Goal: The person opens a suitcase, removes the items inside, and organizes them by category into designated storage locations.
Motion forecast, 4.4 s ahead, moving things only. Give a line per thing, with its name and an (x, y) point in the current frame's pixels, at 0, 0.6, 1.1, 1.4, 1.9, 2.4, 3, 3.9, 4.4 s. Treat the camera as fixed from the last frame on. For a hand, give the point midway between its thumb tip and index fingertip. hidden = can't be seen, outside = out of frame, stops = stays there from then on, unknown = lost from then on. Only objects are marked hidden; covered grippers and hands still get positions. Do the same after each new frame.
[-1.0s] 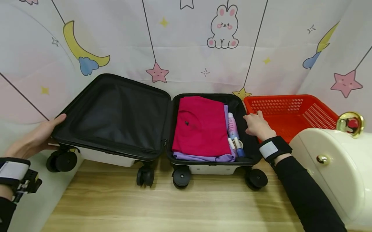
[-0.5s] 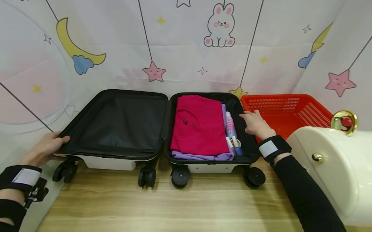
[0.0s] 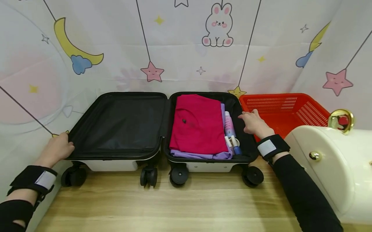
magenta folded shirt: (199, 125) (199, 125) (199, 125) (199, 125) (199, 125) (199, 125) (199, 122) (205, 117) (223, 108)

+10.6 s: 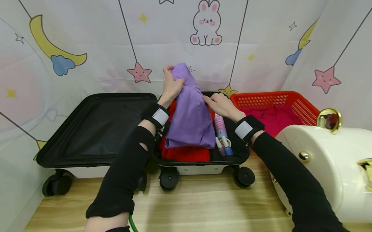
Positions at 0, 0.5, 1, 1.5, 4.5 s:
lavender folded shirt: (190, 111) (193, 85) (192, 81) (200, 87) (269, 116)
left hand: (174, 75) (162, 61) (172, 67) (173, 75) (218, 101)
right hand: (205, 106) (195, 110) (198, 95) (225, 82) unknown

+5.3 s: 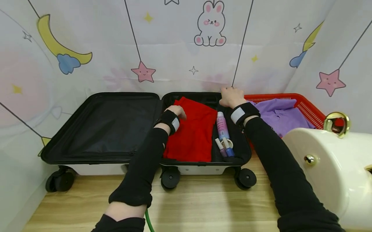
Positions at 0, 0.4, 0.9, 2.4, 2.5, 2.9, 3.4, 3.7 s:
red folded garment: (192, 130) (192, 130) (192, 130) (196, 121) (197, 120) (205, 116) (216, 102) (231, 90)
left hand: (180, 117) (179, 125) (181, 144) (178, 124) (179, 124) (180, 123) (190, 120) (204, 118)
right hand: (218, 97) (204, 107) (201, 109) (204, 98) (204, 97) (206, 89) (211, 77) (227, 67)

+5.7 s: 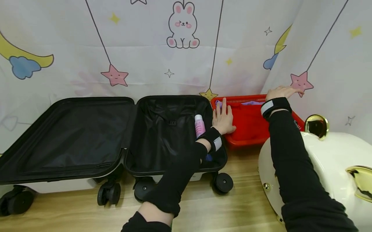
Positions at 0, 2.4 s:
cream cosmetic case with gold handles: (325, 179) (308, 172)
left hand: (229, 117) (190, 141)
right hand: (269, 100) (311, 129)

